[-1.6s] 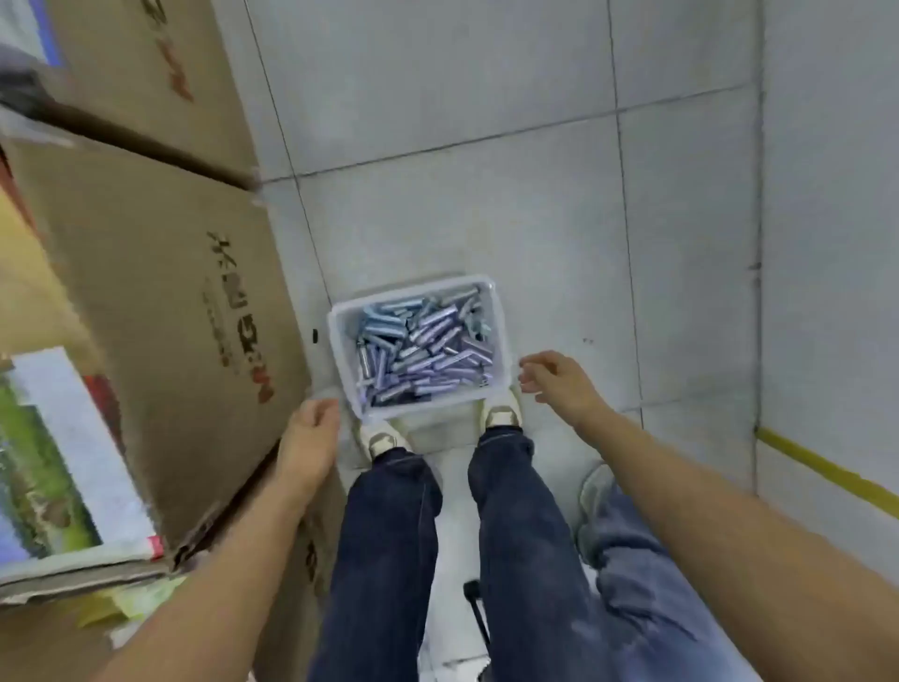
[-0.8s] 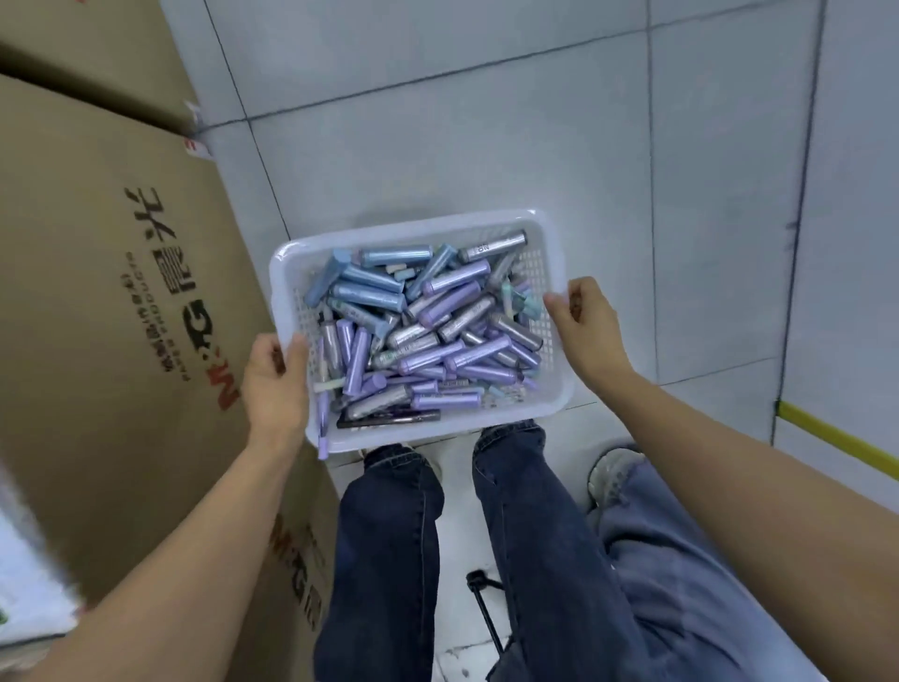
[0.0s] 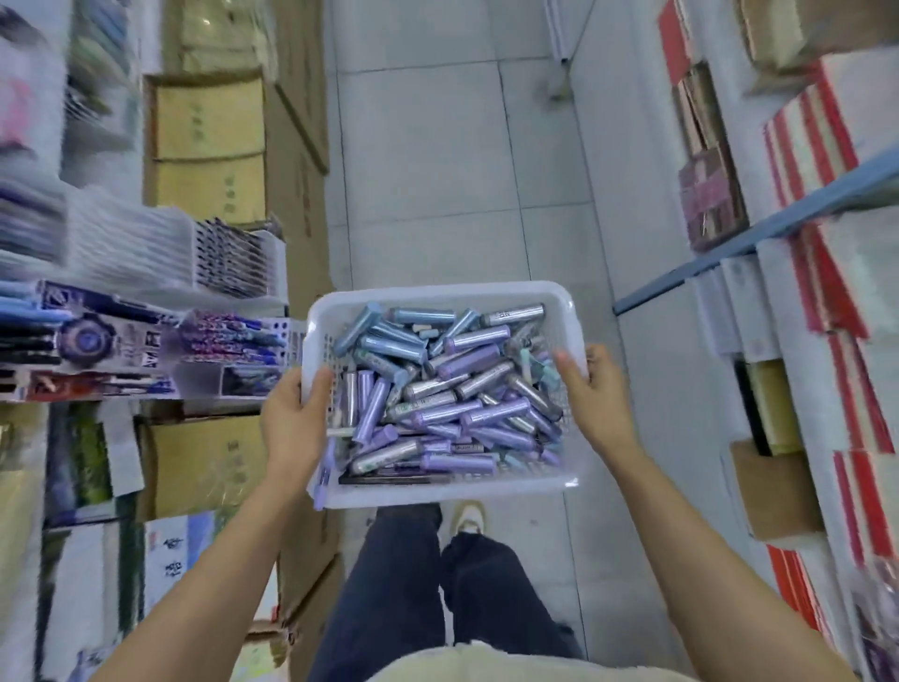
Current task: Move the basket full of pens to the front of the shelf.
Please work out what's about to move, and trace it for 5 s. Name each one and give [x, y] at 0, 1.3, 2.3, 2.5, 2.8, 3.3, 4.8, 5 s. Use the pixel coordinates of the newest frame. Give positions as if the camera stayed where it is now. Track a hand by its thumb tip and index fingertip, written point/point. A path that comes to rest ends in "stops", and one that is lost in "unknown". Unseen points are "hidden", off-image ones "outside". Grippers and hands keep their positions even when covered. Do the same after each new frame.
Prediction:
white plastic basket of pens: [441, 394] outside outside outside outside outside outside outside
left hand: [325, 365]/[315, 401] outside outside outside outside outside outside outside
right hand: [557, 352]/[564, 361] outside outside outside outside outside outside outside

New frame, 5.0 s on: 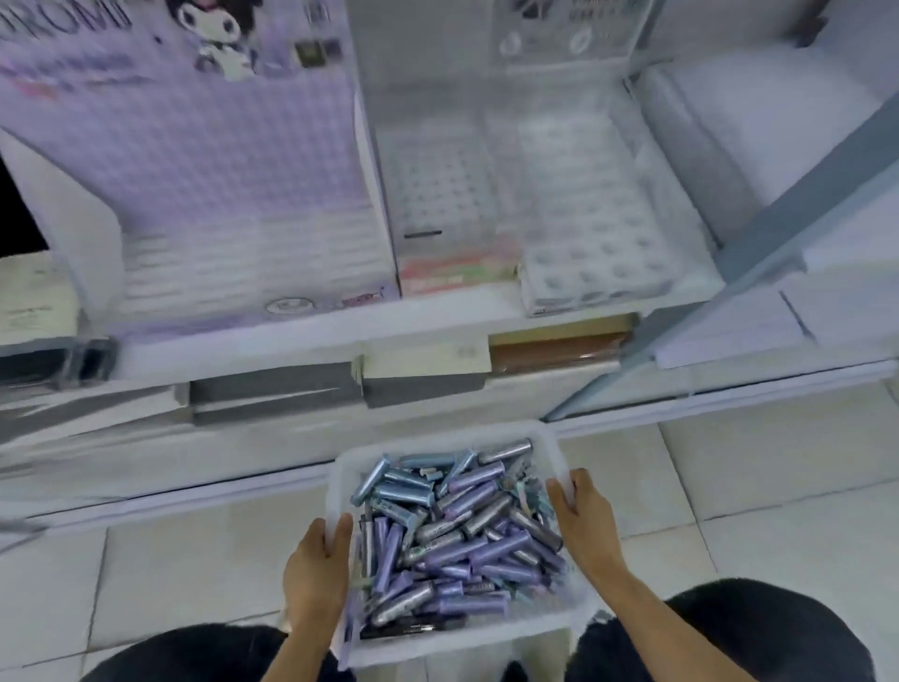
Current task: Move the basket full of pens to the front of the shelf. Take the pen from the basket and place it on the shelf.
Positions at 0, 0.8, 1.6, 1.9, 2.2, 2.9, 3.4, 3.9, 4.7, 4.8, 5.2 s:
white plastic basket of pens: [457, 543] [441, 506] [442, 508] [442, 508] [442, 508] [442, 508] [442, 508] [442, 508] hidden hidden hidden
purple tube pen: hidden hidden hidden hidden hidden [454, 470] [464, 447] [475, 441] [599, 208] [606, 171] [512, 93]
purple tube pen: hidden hidden hidden hidden hidden hidden hidden [447, 439] [498, 248] [489, 222] [450, 213]
purple tube pen: hidden hidden hidden hidden hidden hidden hidden [430, 446] [467, 241] [459, 214] [421, 202]
purple tube pen: hidden hidden hidden hidden hidden hidden hidden [410, 421] [441, 208] [428, 179] [390, 165]
purple tube pen: hidden hidden hidden hidden hidden hidden hidden [407, 446] [432, 246] [421, 221] [380, 208]
left hand: [340, 516]/[332, 555] [371, 502]/[359, 506] [429, 509]/[429, 515] [439, 487]/[456, 484] [440, 498]/[454, 512] [431, 486]/[429, 502] [427, 444]/[436, 453] [462, 425]/[458, 427] [520, 213]/[462, 268] [511, 194]/[467, 228] [475, 190]/[458, 180]
right hand: [552, 481]/[564, 498] [503, 469]/[514, 467] [468, 496]/[466, 494] [441, 492]/[433, 481] [441, 500]/[437, 480] [444, 480]/[454, 479] [454, 432]/[448, 448] [475, 414]/[456, 385] [613, 163]/[599, 136] [625, 126]/[609, 93] [521, 75]/[499, 42]

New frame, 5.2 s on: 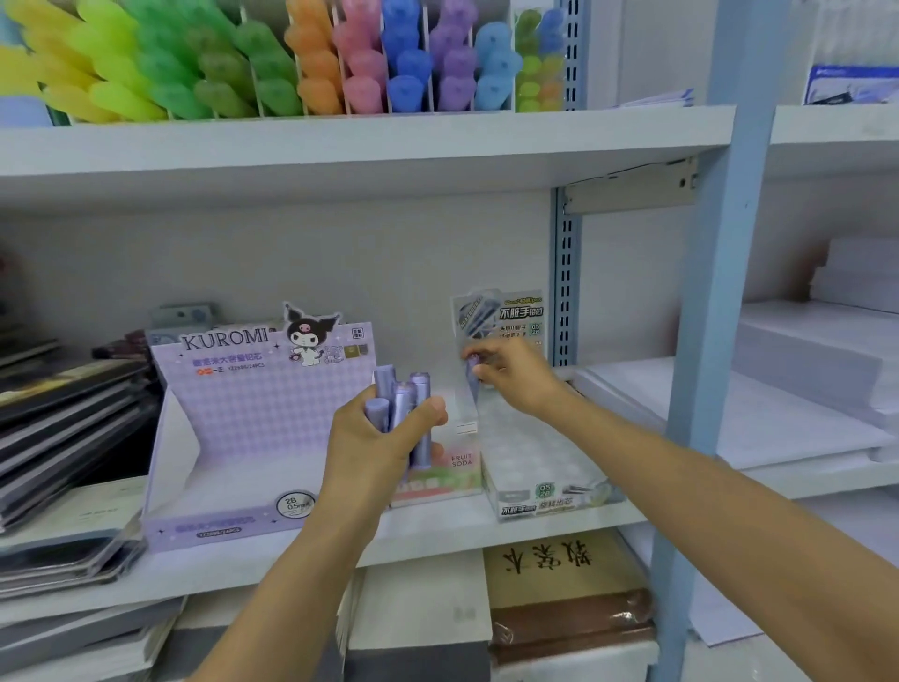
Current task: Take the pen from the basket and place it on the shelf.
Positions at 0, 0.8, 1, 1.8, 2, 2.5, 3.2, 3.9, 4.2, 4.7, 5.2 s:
purple tube pen: [472, 374] [479, 394] stops
purple tube pen: [420, 415] [447, 423] [472, 433] [487, 399] stops
purple tube pen: [403, 412] [427, 420] [456, 422] [437, 426] [440, 430] [459, 435] [513, 393] [501, 408] [501, 411] [498, 418] [498, 418]
purple tube pen: [385, 389] [410, 397] [440, 398] [421, 402] [424, 406] [441, 409] [462, 413] [453, 420] [451, 423] [472, 425] [491, 420]
purple tube pen: [377, 415] [400, 422] [429, 423] [412, 427] [414, 431] [430, 434] [439, 438] [417, 437] [413, 439] [432, 438] [418, 429]
left hand: [436, 402]/[427, 401] [467, 413]/[442, 420] [503, 415]/[480, 414] [465, 425]/[444, 426] [467, 434]/[445, 433] [491, 443]/[460, 444] [494, 402]/[507, 449] [468, 421]/[476, 412] [471, 426]/[462, 414] [495, 442]/[477, 404] [485, 403]/[479, 400]
right hand: [479, 367]/[464, 354] [488, 347]/[482, 350] [473, 393]/[465, 391] [486, 375]/[481, 366] [484, 383]/[484, 363] [482, 377]/[480, 378] [530, 369]/[513, 345] [504, 387]/[487, 375] [500, 398]/[492, 387] [490, 385]/[478, 378] [506, 382]/[484, 388]

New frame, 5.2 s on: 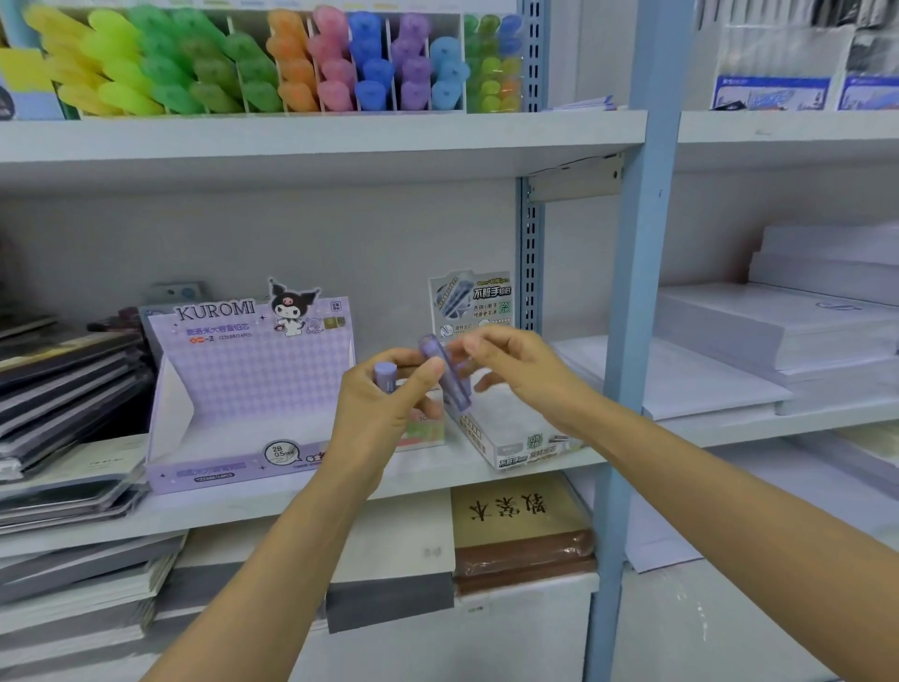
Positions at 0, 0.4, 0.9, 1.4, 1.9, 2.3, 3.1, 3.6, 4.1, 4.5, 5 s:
purple tube pen: [445, 373] [473, 355] [472, 374] [469, 387] [459, 388] stops
purple tube pen: [385, 381] [415, 414] [417, 398] [424, 388] [443, 362] [456, 373] [463, 388] stops
left hand: [441, 360]/[436, 358] [429, 378]/[442, 385] [425, 396]/[433, 396] [426, 402]/[436, 394] [445, 385]/[439, 361] [453, 373]/[452, 362] [473, 467]/[471, 439] [459, 475]/[458, 435] outside outside outside
right hand: [461, 344]/[444, 351] [481, 324]/[471, 314] [475, 351]/[464, 341] [464, 373]/[464, 368] [473, 369]/[458, 356] [475, 342]/[457, 315] [457, 372]/[451, 358] [450, 382]/[454, 377] outside outside outside

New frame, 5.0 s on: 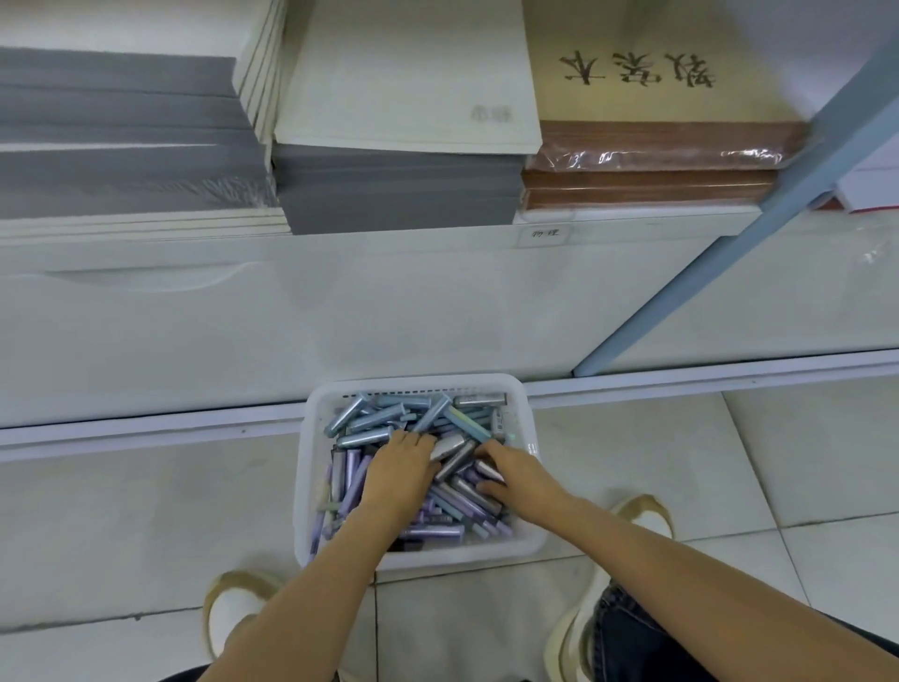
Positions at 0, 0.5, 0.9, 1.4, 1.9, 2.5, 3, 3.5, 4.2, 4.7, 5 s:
silver tube pen: hidden hidden hidden [556, 127] hidden hidden outside outside hidden hidden hidden
purple tube pen: hidden [471, 423] [461, 358] [443, 157] hidden hidden hidden hidden hidden hidden hidden
silver tube pen: hidden [444, 440] [418, 390] [401, 191] hidden hidden hidden hidden hidden hidden hidden
silver tube pen: hidden [426, 439] [401, 377] [368, 185] hidden hidden hidden hidden hidden hidden hidden
left hand: [437, 451]/[432, 426] [438, 458]/[445, 468] [437, 382]/[437, 406] [452, 195]/[477, 214] unknown
right hand: [478, 481]/[477, 453] [447, 407]/[443, 400] [431, 344]/[434, 326] [508, 32]/[457, 52] unknown

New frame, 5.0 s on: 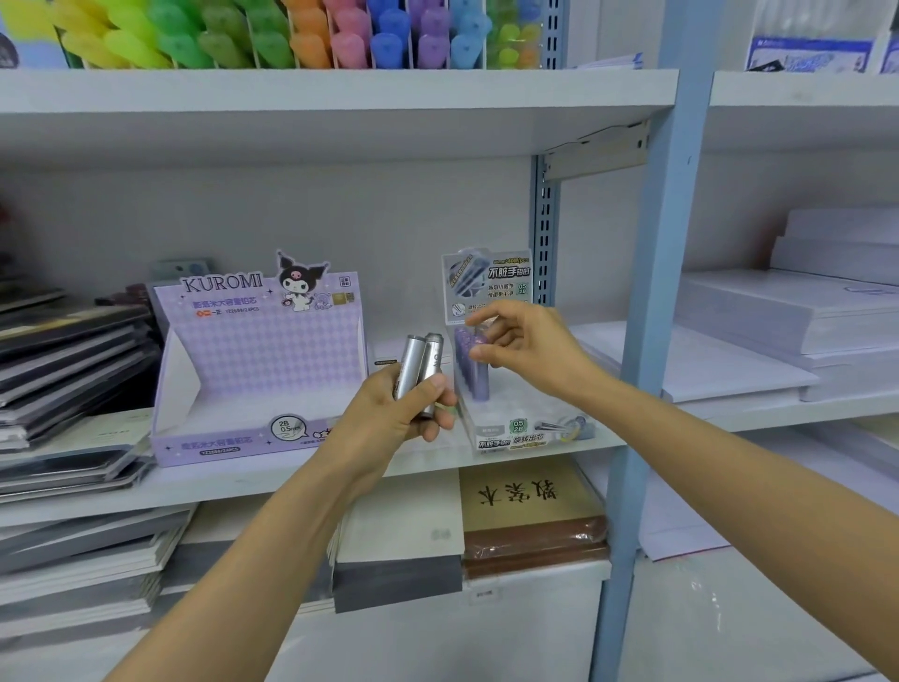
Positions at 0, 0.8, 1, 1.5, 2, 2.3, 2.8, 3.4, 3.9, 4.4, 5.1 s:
silver tube pen: [430, 368] [497, 318] [507, 323] [488, 343] [490, 344] [487, 353] hidden hidden hidden [486, 350] [486, 350]
silver tube pen: [409, 367] [422, 371] [423, 371] [434, 359] [437, 360] [441, 361] [469, 352] [472, 345] [495, 362] [492, 349] [489, 363]
left hand: [443, 373]/[448, 386] [450, 366]/[446, 389] [431, 370]/[450, 373] [451, 376]/[460, 365] [454, 380]/[451, 365] [456, 383]/[453, 370] [471, 376]/[470, 356] [468, 329]/[462, 332] [500, 367]/[489, 354] [484, 450]/[502, 416] [470, 468]/[484, 424]
right hand: [472, 351]/[468, 330] [518, 289]/[517, 280] [514, 298]/[514, 287] [483, 322]/[479, 312] [485, 322]/[484, 314] [478, 339]/[473, 331] [481, 345]/[474, 326] [477, 363]/[466, 331] [500, 328]/[487, 312] [493, 328]/[486, 318] [494, 332]/[488, 330]

